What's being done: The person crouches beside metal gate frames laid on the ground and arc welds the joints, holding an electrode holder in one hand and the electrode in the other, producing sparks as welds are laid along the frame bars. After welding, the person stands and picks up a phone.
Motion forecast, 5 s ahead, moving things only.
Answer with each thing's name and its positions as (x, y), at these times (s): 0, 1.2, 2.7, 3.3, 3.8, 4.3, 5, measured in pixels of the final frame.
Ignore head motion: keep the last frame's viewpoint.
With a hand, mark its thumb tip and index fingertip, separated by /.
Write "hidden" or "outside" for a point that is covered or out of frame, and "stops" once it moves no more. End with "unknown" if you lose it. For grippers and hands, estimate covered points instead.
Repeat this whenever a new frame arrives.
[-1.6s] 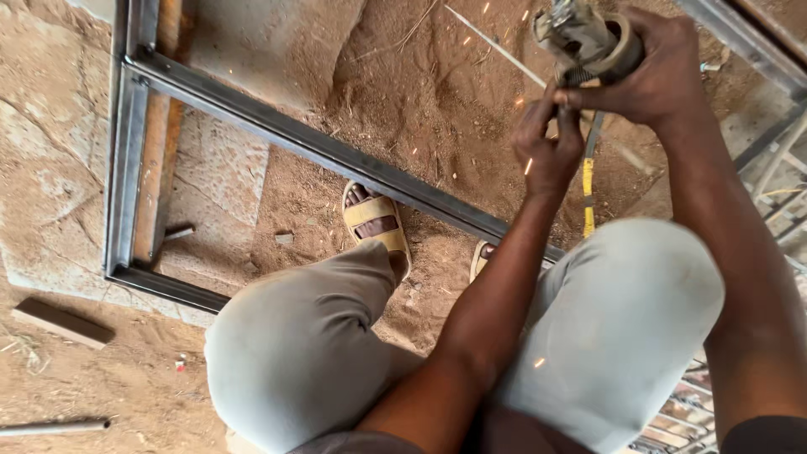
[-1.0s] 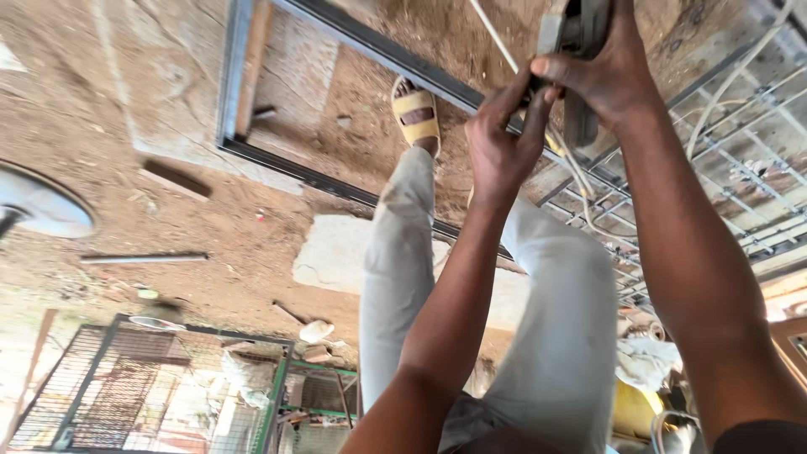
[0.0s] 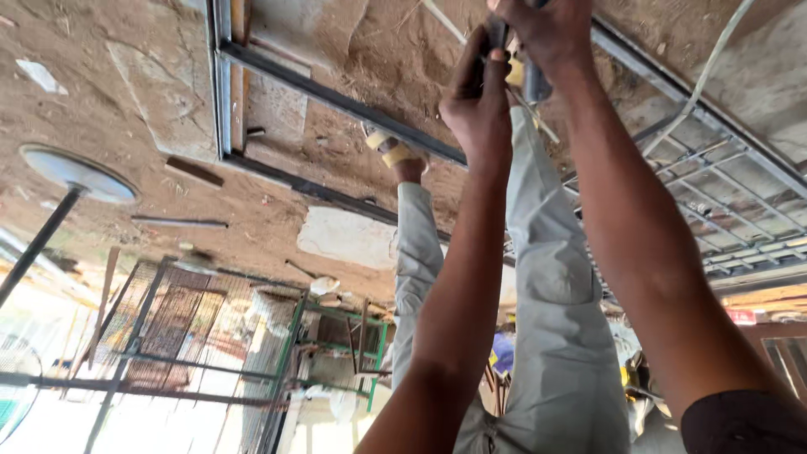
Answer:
electrode holder: (527, 44) (556, 46) (558, 53) (556, 58) (567, 50) (565, 57) (564, 72)
welding electrode rod: (454, 32) (480, 25) (486, 27) (482, 32) (510, 50) (509, 61) (511, 62)
left hand: (495, 53)/(479, 33) (518, 48)/(500, 28) (519, 44)/(505, 28) (516, 51)/(499, 32) (533, 85)/(524, 64) stops
right hand: (499, 2)/outside outside (526, 4)/(533, 16) (511, 13)/(524, 17) (536, 48)/(561, 28) (526, 46)/(549, 28) (535, 48)/(546, 41)

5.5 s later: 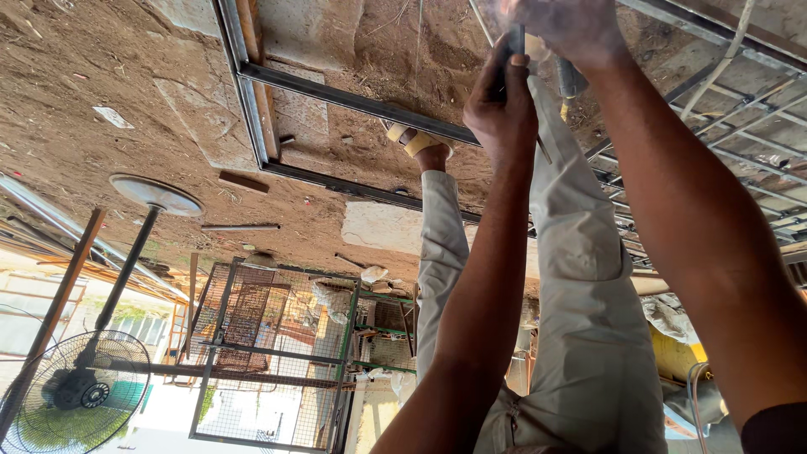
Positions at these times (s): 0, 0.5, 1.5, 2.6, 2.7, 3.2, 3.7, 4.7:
electrode holder: (561, 53) (564, 59) (566, 62) (564, 84) (564, 86) (731, 169) outside outside
welding electrode rod: (487, 33) (484, 33) (486, 33) (475, 52) (479, 71) (676, 68) outside outside
left hand: (516, 56)/(503, 36) (514, 55)/(499, 35) (515, 54)/(504, 37) (491, 89)/(485, 65) (482, 103)/(474, 81) (619, 133)/(607, 134) outside/(778, 191) outside

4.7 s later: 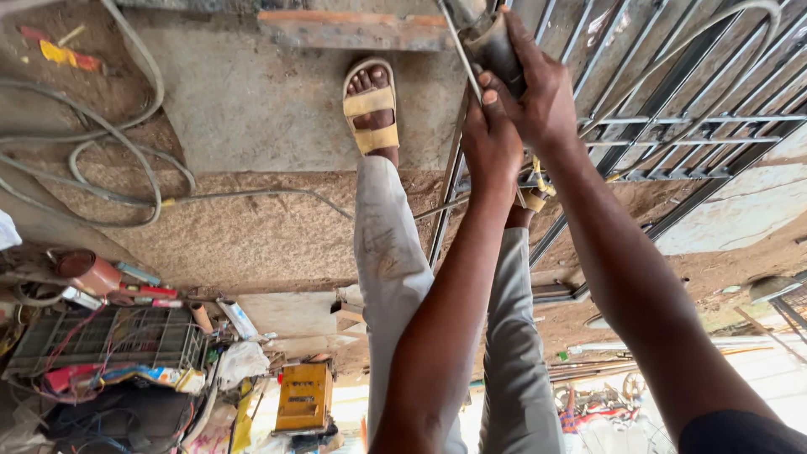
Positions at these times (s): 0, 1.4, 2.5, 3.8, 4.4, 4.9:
electrode holder: (490, 45) (500, 27) (502, 28) stops
welding electrode rod: (463, 55) (482, 50) (484, 54) (490, 59) stops
left hand: (492, 84)/(486, 67) (511, 90)/(486, 53) (511, 90)/(479, 48) (514, 90)/(482, 47) (515, 89)/(483, 49) (515, 90)/(485, 55)
right hand: (478, 80)/(514, 7) (487, 47)/outside (490, 44)/outside (493, 45)/(515, 3) stops

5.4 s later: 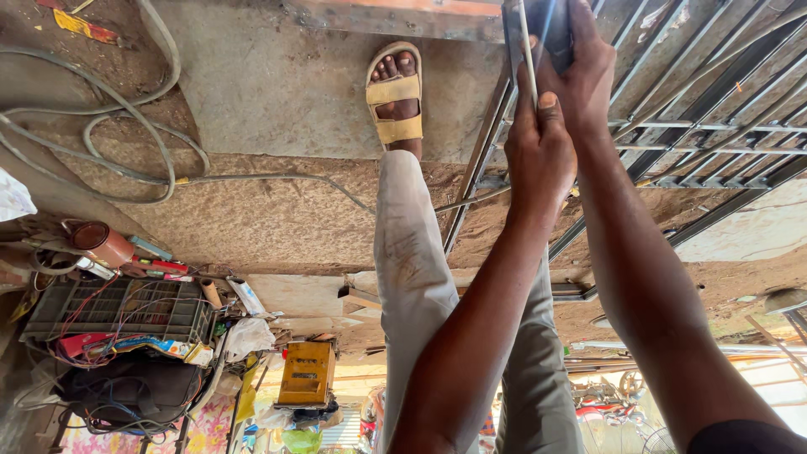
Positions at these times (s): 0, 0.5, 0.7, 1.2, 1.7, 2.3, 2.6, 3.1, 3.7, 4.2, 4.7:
electrode holder: (545, 30) (544, 30) (544, 29) outside outside outside outside outside outside outside outside
welding electrode rod: (530, 61) (528, 57) (528, 57) (526, 27) (547, 6) (549, 8) (548, 9) (548, 12) (546, 15) stops
left hand: (549, 94)/(522, 54) (549, 92)/(520, 47) (550, 93)/(521, 47) (560, 75)/(542, 44) (570, 75)/(561, 44) stops
right hand: (533, 41)/(558, 6) (530, 38)/(557, 5) (530, 38)/(558, 4) outside outside outside outside outside outside outside outside

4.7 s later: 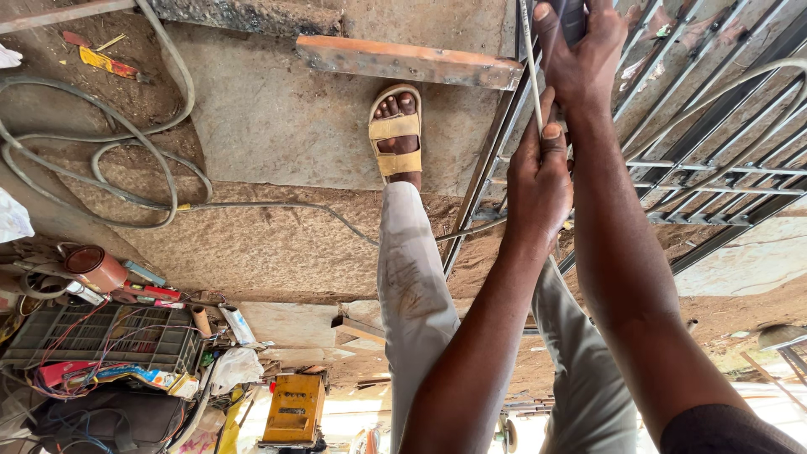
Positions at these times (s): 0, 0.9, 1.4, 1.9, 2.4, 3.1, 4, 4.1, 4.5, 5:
electrode holder: (566, 19) (569, 25) (570, 25) (571, 26) (568, 26) (571, 33) (580, 5) outside outside (549, 26)
welding electrode rod: (533, 71) (534, 74) (532, 77) (530, 77) (529, 78) (489, 69) outside outside outside outside
left hand: (554, 122)/(551, 93) (556, 128)/(552, 92) (553, 123)/(549, 90) (554, 131)/(551, 92) (553, 130)/(549, 93) (534, 124)/(530, 91) (584, 82)/(537, 28) (587, 74)/(544, 22) (590, 60)/(547, 14) (579, 72)/(527, 33)
right hand: (540, 11)/(557, 6) (543, 12)/(560, 16) (541, 13)/(560, 19) (547, 10)/(558, 21) (545, 10)/(555, 19) (549, 30)/(573, 4) outside outside outside (542, 13)/(549, 5)

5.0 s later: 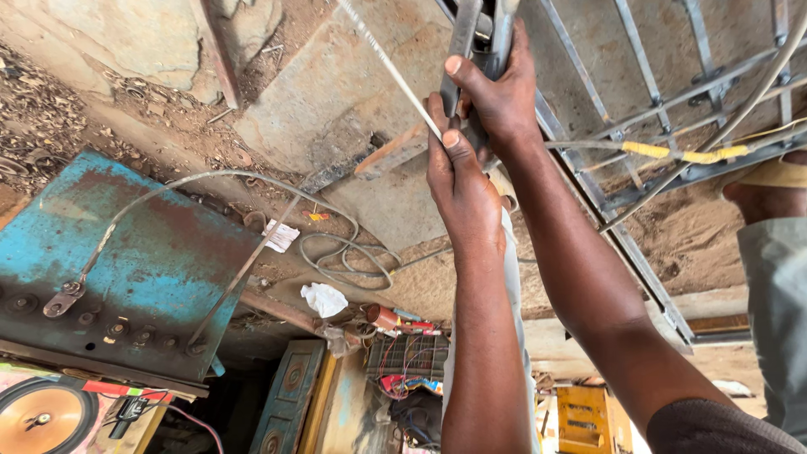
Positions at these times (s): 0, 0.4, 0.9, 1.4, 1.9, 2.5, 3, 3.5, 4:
welding electrode rod: (395, 73) (398, 70) (405, 74) (413, 78) stops

